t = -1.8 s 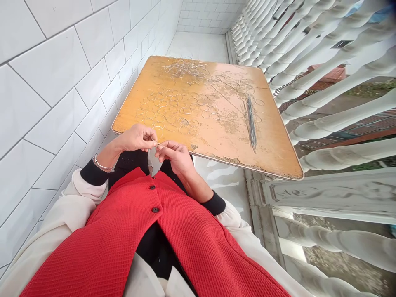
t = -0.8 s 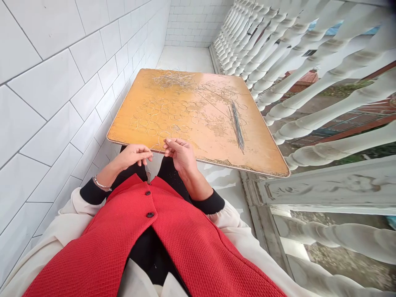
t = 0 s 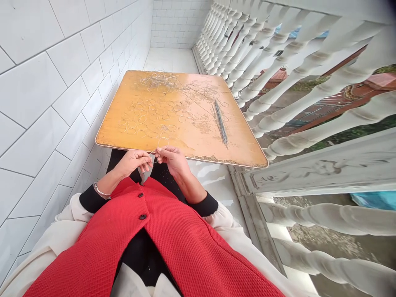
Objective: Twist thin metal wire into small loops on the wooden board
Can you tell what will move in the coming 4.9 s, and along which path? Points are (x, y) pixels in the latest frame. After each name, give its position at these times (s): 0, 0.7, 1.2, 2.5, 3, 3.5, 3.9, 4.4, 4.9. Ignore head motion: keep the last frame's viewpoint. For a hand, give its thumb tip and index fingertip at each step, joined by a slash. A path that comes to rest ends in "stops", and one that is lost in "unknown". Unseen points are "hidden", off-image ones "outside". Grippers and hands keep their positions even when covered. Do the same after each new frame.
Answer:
left hand: (153, 159)/(151, 163) (153, 155)/(150, 158) (149, 145)/(148, 151) (151, 146)/(149, 149) (152, 148)/(150, 152) (154, 147)/(151, 151) (156, 159)/(154, 159) (152, 158)/(150, 161) (158, 155)/(155, 158)
right hand: (155, 147)/(158, 153) (154, 150)/(158, 156) (152, 153)/(156, 157) (157, 148)/(156, 146) (157, 148)/(156, 146) (160, 147)/(155, 146) (162, 145)/(158, 143) (163, 138)/(157, 142) (163, 138)/(160, 142)

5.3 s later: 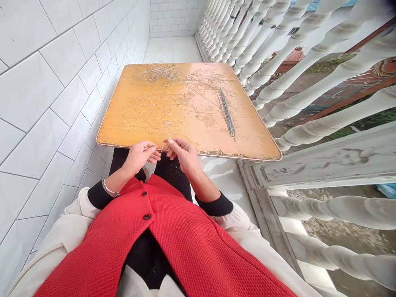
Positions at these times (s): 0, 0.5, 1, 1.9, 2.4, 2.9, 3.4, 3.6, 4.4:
left hand: (159, 146)/(157, 149) (156, 150)/(157, 152) (153, 153)/(154, 156) (152, 155)/(153, 156) (157, 154)/(157, 150) (162, 154)/(163, 138) (161, 154)/(160, 138) (157, 146)/(157, 139) (160, 154)/(160, 155)
right hand: (166, 138)/(163, 144) (160, 148)/(160, 150) (158, 150)/(158, 150) (158, 151)/(155, 148) (160, 147)/(162, 153) (161, 147)/(161, 155) (160, 149)/(161, 155) (161, 148)/(162, 154) (166, 143)/(165, 154)

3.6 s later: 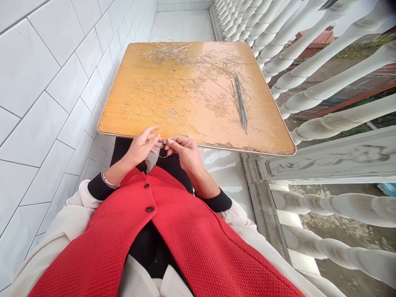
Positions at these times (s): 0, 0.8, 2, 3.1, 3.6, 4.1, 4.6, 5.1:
left hand: (161, 137)/(161, 129) (165, 145)/(165, 146) (164, 148)/(165, 153) (167, 145)/(167, 148) (168, 146)/(165, 152) (168, 148)/(165, 154) (167, 145)/(165, 150) (167, 144)/(166, 148)
right hand: (166, 138)/(166, 145) (172, 133)/(170, 146) (165, 141)/(170, 147) (176, 131)/(173, 140) (173, 137)/(166, 137) (167, 138)/(167, 142) (174, 130)/(169, 136) (170, 138)/(170, 140)

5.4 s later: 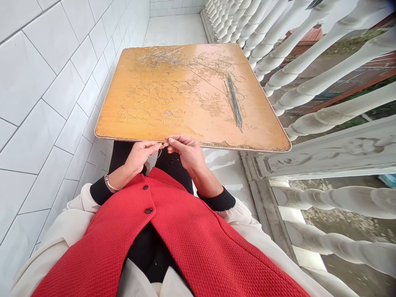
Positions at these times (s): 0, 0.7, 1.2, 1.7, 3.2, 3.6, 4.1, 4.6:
small twisted wire loop piece: (163, 145) (158, 146) (158, 144) (157, 144) (156, 144) (162, 144) (163, 144) (173, 141)
left hand: (164, 145)/(164, 148) (161, 138)/(159, 144) (160, 142)/(158, 147) (158, 140)/(155, 147) (159, 141)/(154, 147) (161, 140)/(159, 147) (158, 148)/(159, 149) (171, 142)/(170, 145)
right hand: (168, 138)/(167, 139) (157, 149)/(160, 150) (160, 150)/(157, 149) (159, 148)/(155, 148) (158, 146)/(157, 144) (163, 139)/(165, 145) (163, 141)/(164, 145) (175, 138)/(176, 145)

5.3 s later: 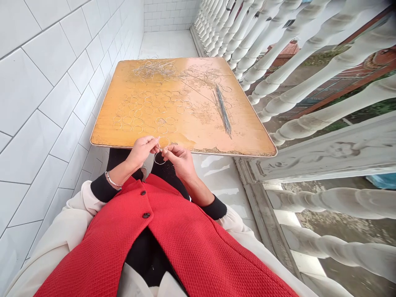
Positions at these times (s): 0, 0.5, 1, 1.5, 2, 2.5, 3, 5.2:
small twisted wire loop piece: (161, 150) (159, 152) (168, 150) (189, 131) hidden hidden hidden (177, 130)
left hand: (160, 136)/(159, 147) (167, 136)/(160, 145) (160, 128)/(159, 138) (164, 139)/(164, 139) (179, 140)/(178, 126) (177, 147)/(176, 130) (173, 151)/(174, 139) (154, 135)/(158, 134)
right hand: (162, 150)/(164, 155) (157, 153)/(162, 157) (169, 146)/(171, 151) (187, 127)/(188, 129) (183, 140)/(182, 125) (176, 146)/(175, 128) (181, 146)/(178, 135) unknown

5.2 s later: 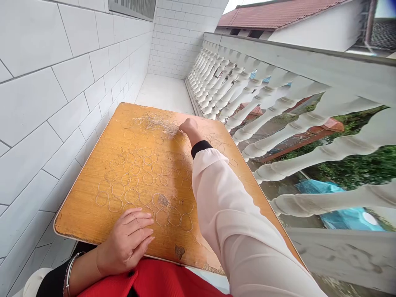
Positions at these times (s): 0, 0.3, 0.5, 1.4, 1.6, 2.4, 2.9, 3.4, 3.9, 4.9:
tangled pile of thin wires: (158, 125) (165, 123) (166, 122) (174, 125) (175, 121) (167, 120) (168, 124) (158, 126) stops
long thin wire strand: hidden (186, 113) (187, 105) (189, 86) (187, 82) (222, 84) (209, 112) (212, 158) (167, 270) (153, 280)
left hand: (148, 234)/(155, 235) (148, 234)/(154, 234) (147, 234)/(153, 233) (133, 197)/(136, 189) (153, 140)/(149, 119) (169, 109)/(168, 103) (169, 126)/(172, 124) (205, 159)/(201, 163) (152, 260)/(153, 272) (123, 287)/(130, 283)

